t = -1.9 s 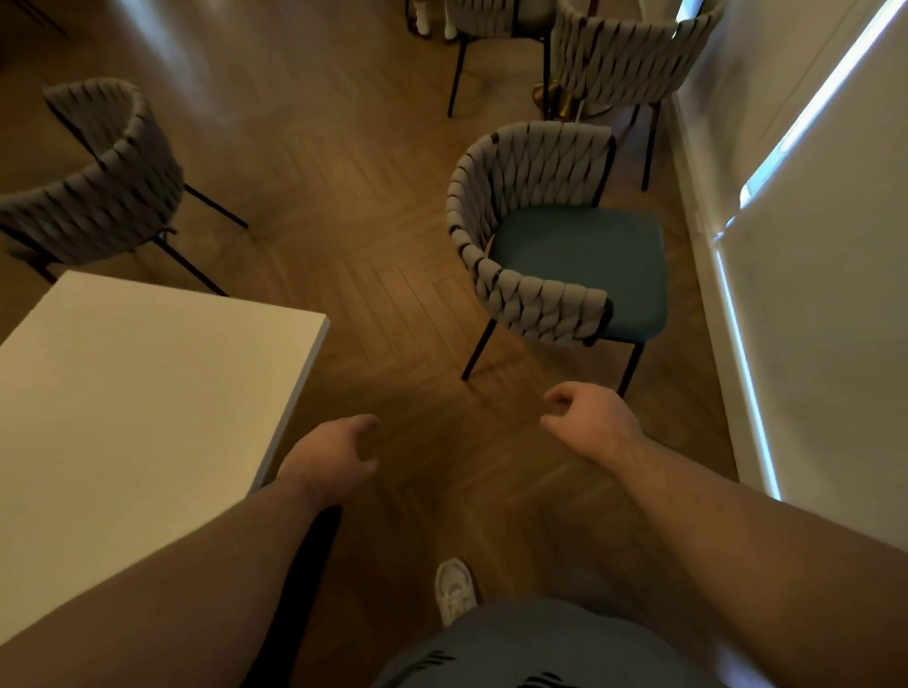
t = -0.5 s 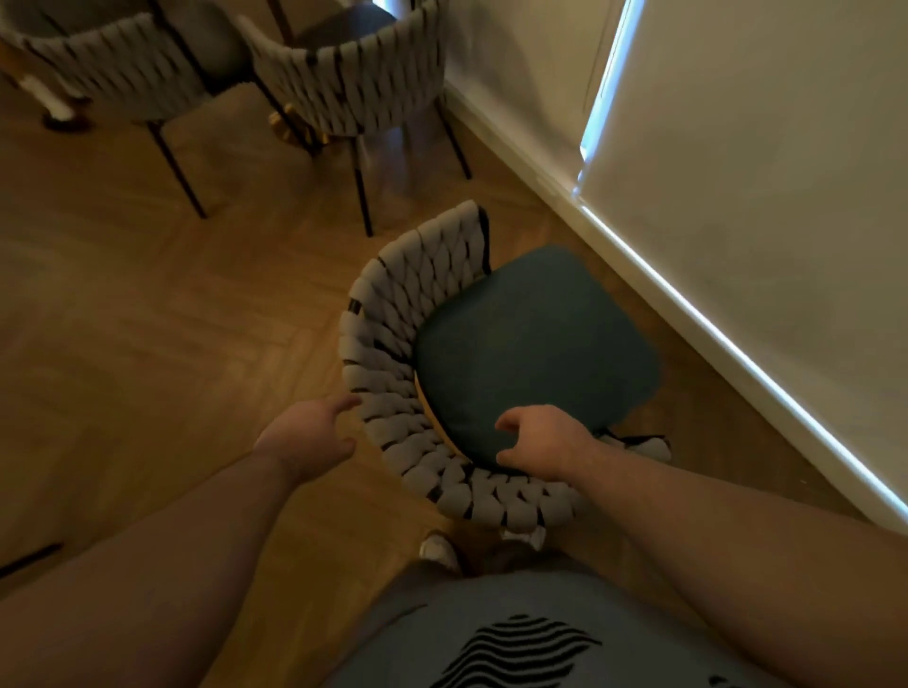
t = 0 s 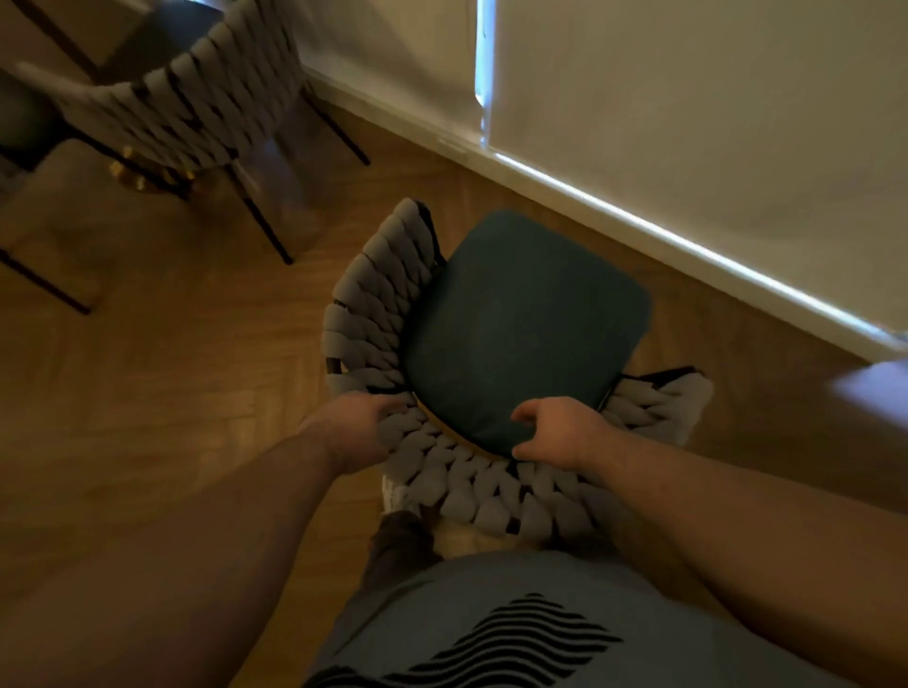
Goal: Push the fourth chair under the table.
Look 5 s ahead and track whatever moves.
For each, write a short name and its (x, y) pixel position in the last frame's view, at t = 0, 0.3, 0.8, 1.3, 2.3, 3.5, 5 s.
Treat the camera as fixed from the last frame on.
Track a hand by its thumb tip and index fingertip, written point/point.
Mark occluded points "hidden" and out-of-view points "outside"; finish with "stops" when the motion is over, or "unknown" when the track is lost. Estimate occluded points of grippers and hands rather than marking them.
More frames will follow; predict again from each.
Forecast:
woven chair with teal seat: (504, 362) (510, 360) (513, 366) (504, 355) (680, 410) (846, 545) (834, 664)
left hand: (389, 443)/(400, 399) (327, 445)/(368, 412) (347, 432)/(383, 419) (348, 395)/(387, 403) (590, 347)/(603, 378) (906, 391)/(885, 421) outside
right hand: (509, 454)/(512, 417) (428, 498)/(449, 454) (467, 533)/(487, 495) (451, 509)/(487, 489) (620, 525)/(630, 530) (806, 528)/(791, 534) outside

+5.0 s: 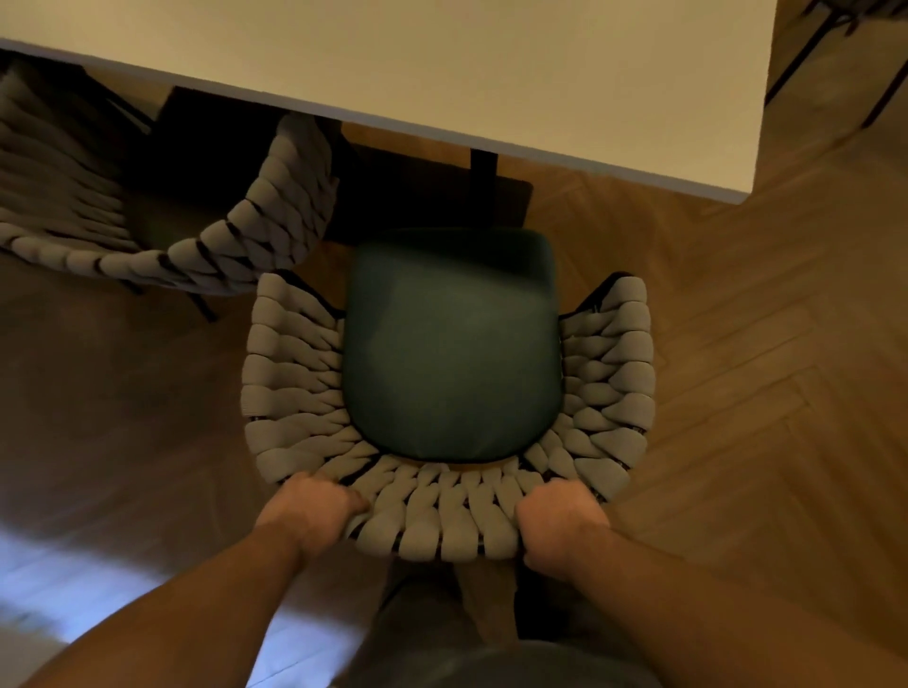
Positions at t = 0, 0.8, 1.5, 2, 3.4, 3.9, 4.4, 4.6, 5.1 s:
woven chair with teal seat: (451, 376) (465, 415) (432, 393) (438, 403) (447, 347) (444, 340) (444, 315) (441, 295) (443, 290)
left hand: (350, 511)/(374, 497) (358, 559)/(395, 533) (301, 508)/(340, 484) (324, 540)/(359, 517) (323, 450)/(349, 417) (300, 366)/(283, 343) (294, 314)/(289, 290) (285, 275)/(283, 256) (324, 337)/(339, 286)
right hand: (534, 536)/(545, 539) (551, 597)/(562, 597) (470, 573)/(484, 573) (495, 596)/(499, 589) (463, 521)/(454, 464) (375, 490)/(381, 442) (404, 468)/(395, 409) (403, 439)/(406, 392) (427, 439)/(420, 398)

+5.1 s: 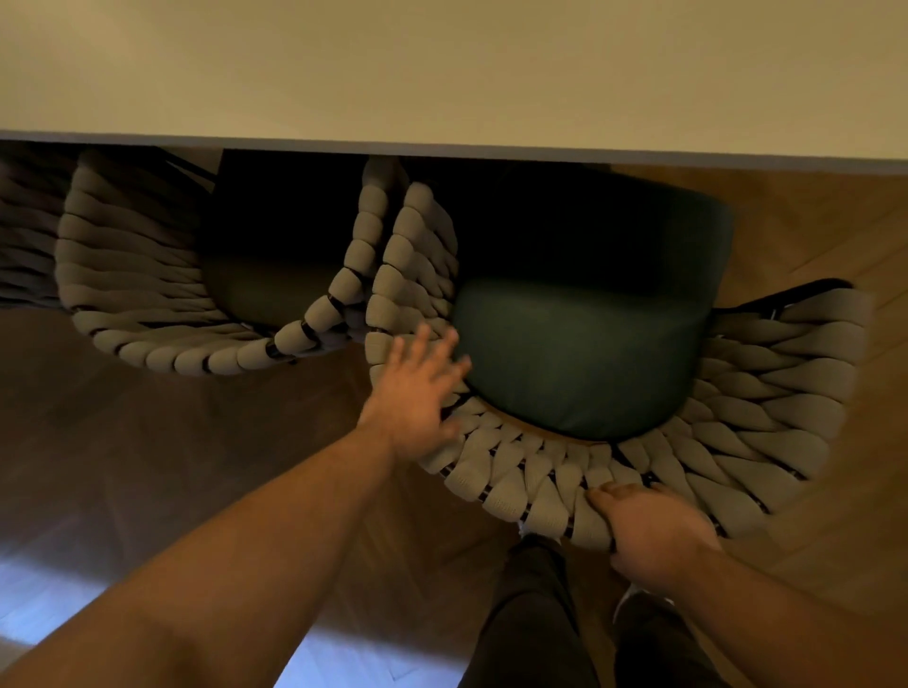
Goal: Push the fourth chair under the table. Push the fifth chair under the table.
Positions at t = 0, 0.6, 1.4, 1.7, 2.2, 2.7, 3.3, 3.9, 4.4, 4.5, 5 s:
woven chair with teal seat: (589, 340) (584, 320) (579, 302) (539, 324) (539, 324) (539, 324) (539, 324) hidden hidden hidden hidden
left hand: (465, 421)/(469, 355) (466, 441)/(479, 397) (492, 417)/(492, 370) (517, 359)/(518, 334) (839, 257)/(829, 236) outside outside outside outside outside outside
right hand: (609, 533)/(583, 475) (653, 473)/(616, 435) (673, 444)/(661, 426) (748, 409)/(727, 385) outside outside outside outside outside outside outside

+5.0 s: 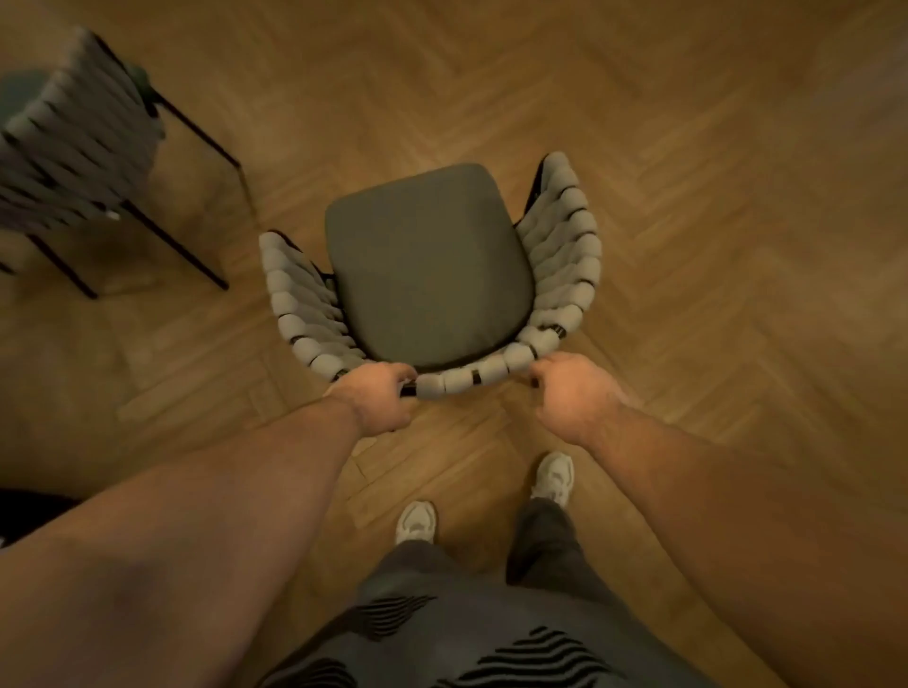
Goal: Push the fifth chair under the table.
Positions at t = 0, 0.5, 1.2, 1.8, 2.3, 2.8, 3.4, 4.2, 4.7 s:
woven chair with gray seat: (430, 281) (446, 289) (397, 258) (302, 266) (254, 288) (219, 318) (165, 346) (96, 384) (104, 399)
left hand: (406, 413)/(416, 377) (425, 401)/(429, 378) (387, 336)/(392, 335) (330, 298)/(337, 298) (317, 237)/(322, 245) (275, 227)/(278, 234) (185, 197)/(193, 210) (64, 217)/(74, 228) (65, 233)/(79, 247)
right hand: (545, 401)/(530, 377) (550, 347)/(528, 340) (515, 253)/(476, 272) (393, 177)/(376, 208) (299, 127)/(301, 157) (214, 132)/(227, 159) (76, 150)/(102, 172) outside outside

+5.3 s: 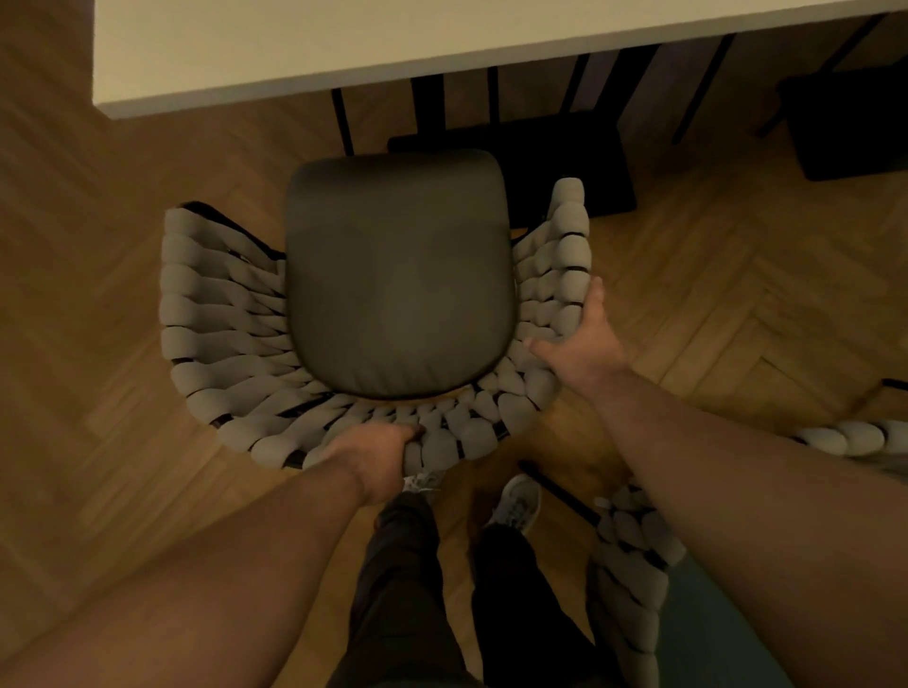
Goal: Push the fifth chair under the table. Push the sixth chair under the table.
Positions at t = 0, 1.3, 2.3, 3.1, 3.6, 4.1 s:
woven chair with gray seat: (394, 305) (440, 229) (422, 204) (405, 205) (397, 201) (400, 191)
left hand: (393, 472)/(423, 424) (436, 397)/(442, 362) (361, 330)/(370, 327) (341, 320)/(352, 320) (381, 341)/(390, 320) (534, 384)/(584, 364)
right hand: (527, 340)/(593, 286) (514, 322)/(540, 289) (475, 315)/(494, 289) (451, 319)/(473, 295) (520, 366)/(539, 329) (715, 553)/(726, 549)

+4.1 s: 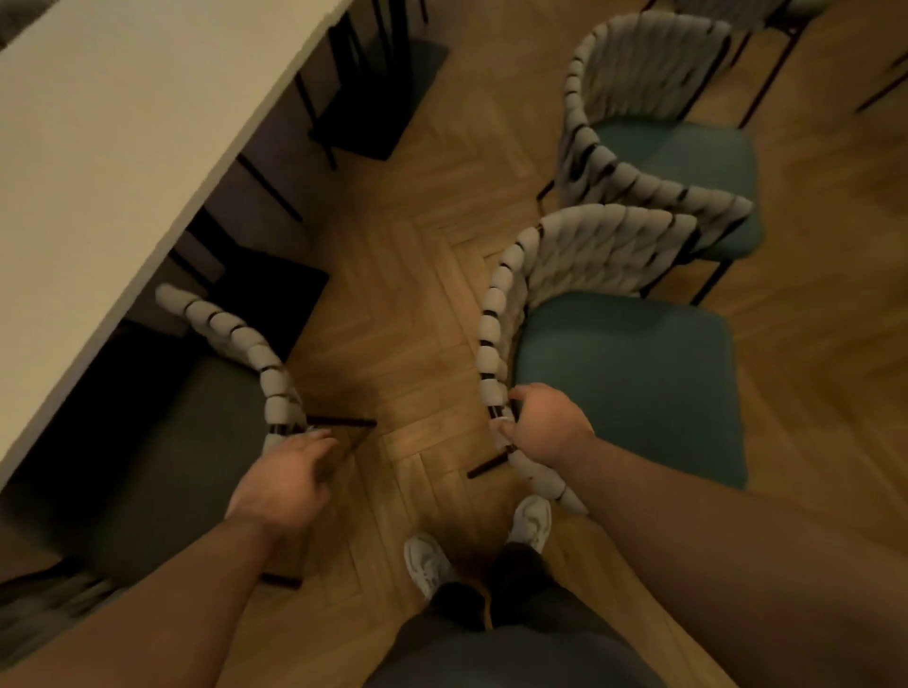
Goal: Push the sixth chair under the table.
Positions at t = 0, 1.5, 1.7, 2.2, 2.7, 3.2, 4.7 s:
woven chair with teal seat: (617, 362) (609, 355) (611, 348) (615, 342) (617, 334) (580, 309) (456, 191)
left hand: (325, 481)/(340, 432) (496, 274)/(520, 298) (498, 274)/(507, 292) (512, 257)/(518, 274) (547, 222)/(548, 248) (561, 186)/(557, 222) (554, 129)/(531, 146)
right hand: (499, 421)/(508, 408) (523, 377)/(557, 393) (484, 355)/(525, 382) (490, 367)/(494, 372) (487, 312)/(487, 318) (478, 243)/(472, 250) (474, 86)/(474, 98)

